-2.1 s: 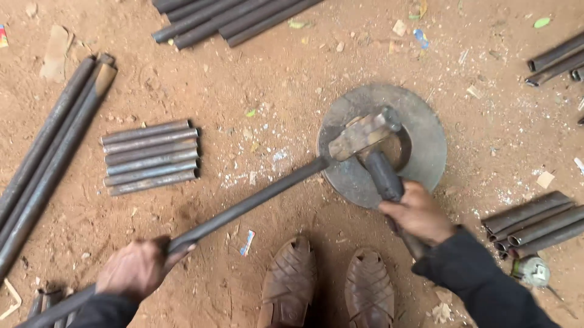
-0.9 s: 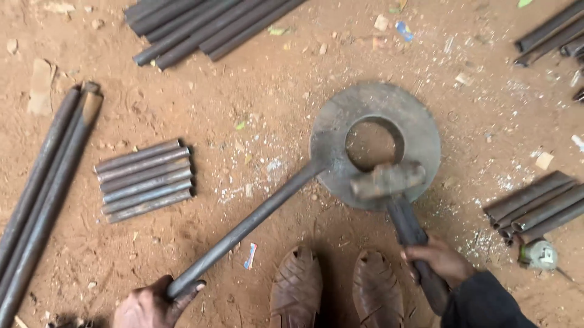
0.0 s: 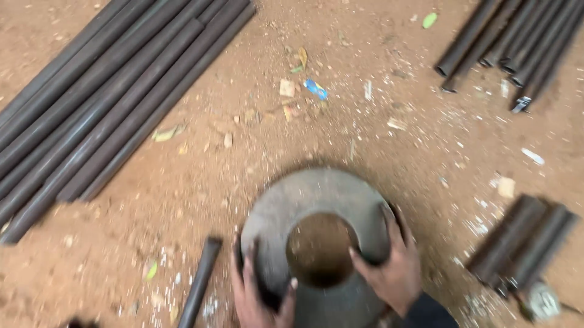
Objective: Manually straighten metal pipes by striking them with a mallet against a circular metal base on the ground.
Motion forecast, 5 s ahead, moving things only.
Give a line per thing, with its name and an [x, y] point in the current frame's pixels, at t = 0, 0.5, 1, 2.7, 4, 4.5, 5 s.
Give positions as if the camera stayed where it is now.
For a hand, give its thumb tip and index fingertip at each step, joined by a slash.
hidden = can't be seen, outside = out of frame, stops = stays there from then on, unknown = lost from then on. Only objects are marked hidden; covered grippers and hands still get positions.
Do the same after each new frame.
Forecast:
sledge hammer with dark handle: hidden hidden [406, 291] [406, 291] hidden hidden outside
circular metal base ring: [319, 248] [336, 212] [354, 167] [362, 179] stops
long metal pipe with flattened ends: [199, 287] [199, 287] [199, 287] outside [235, 284] [234, 280] [214, 325]
left hand: [295, 280]/[249, 244] [334, 250]/[286, 232] [372, 278]/[320, 217] outside outside outside outside
right hand: [351, 250]/[388, 204] [363, 195]/[370, 145] [368, 151]/[367, 113] outside unknown

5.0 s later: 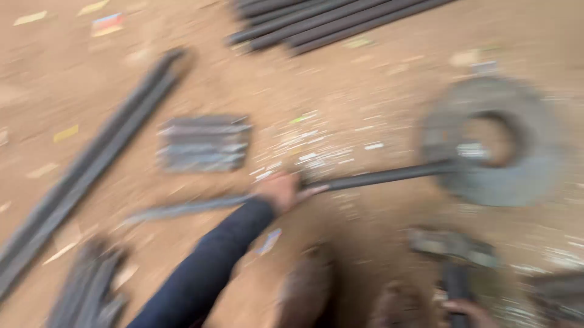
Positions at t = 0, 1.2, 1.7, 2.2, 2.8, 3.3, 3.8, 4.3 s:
sledge hammer with dark handle: [454, 269] outside outside [541, 191] [563, 184] outside outside [546, 180]
long metal pipe with flattened ends: [297, 190] [306, 186] [325, 182] [301, 185] [312, 185] [316, 186] [306, 186] [316, 185]
left hand: [323, 190]/[292, 190] [331, 185]/[309, 184] [321, 184]/[313, 179] [319, 187]/[295, 184] [329, 192]/[304, 195] [334, 191]/[307, 196] [327, 191]/[303, 184] [334, 187]/[306, 191]
right hand: [449, 305]/[449, 295] outside outside [517, 225]/[533, 214] [538, 216]/[549, 204] [570, 210]/[581, 204] outside [524, 211]/[529, 200]

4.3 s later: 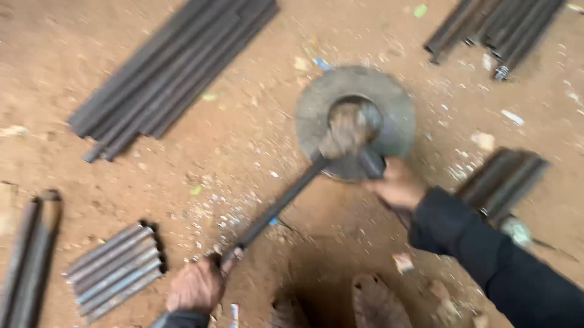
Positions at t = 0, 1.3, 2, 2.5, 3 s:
sledge hammer with dark handle: [365, 157] [381, 162] [400, 169] [384, 164] hidden
long metal pipe with flattened ends: [222, 262] [218, 267] [219, 257] [217, 252] [224, 247]
left hand: [235, 256]/[218, 273] [232, 260]/[210, 272] [234, 247]/[210, 264] [225, 249]/[207, 270] [231, 244]/[220, 261]
right hand: [371, 185]/[371, 174] [382, 192]/[384, 185] [392, 199]/[398, 201] [388, 186]/[392, 194] unknown

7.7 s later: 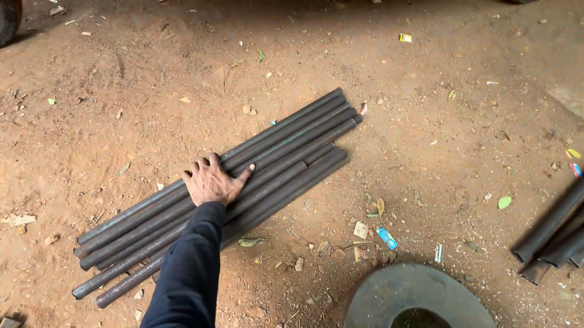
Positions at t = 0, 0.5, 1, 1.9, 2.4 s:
bunch of long dark pipes: [228, 191] [246, 230] [261, 240] [272, 267] [270, 260]
left hand: [252, 170]/[210, 155] [276, 218]/[233, 193] [290, 249]/[242, 209] outside outside

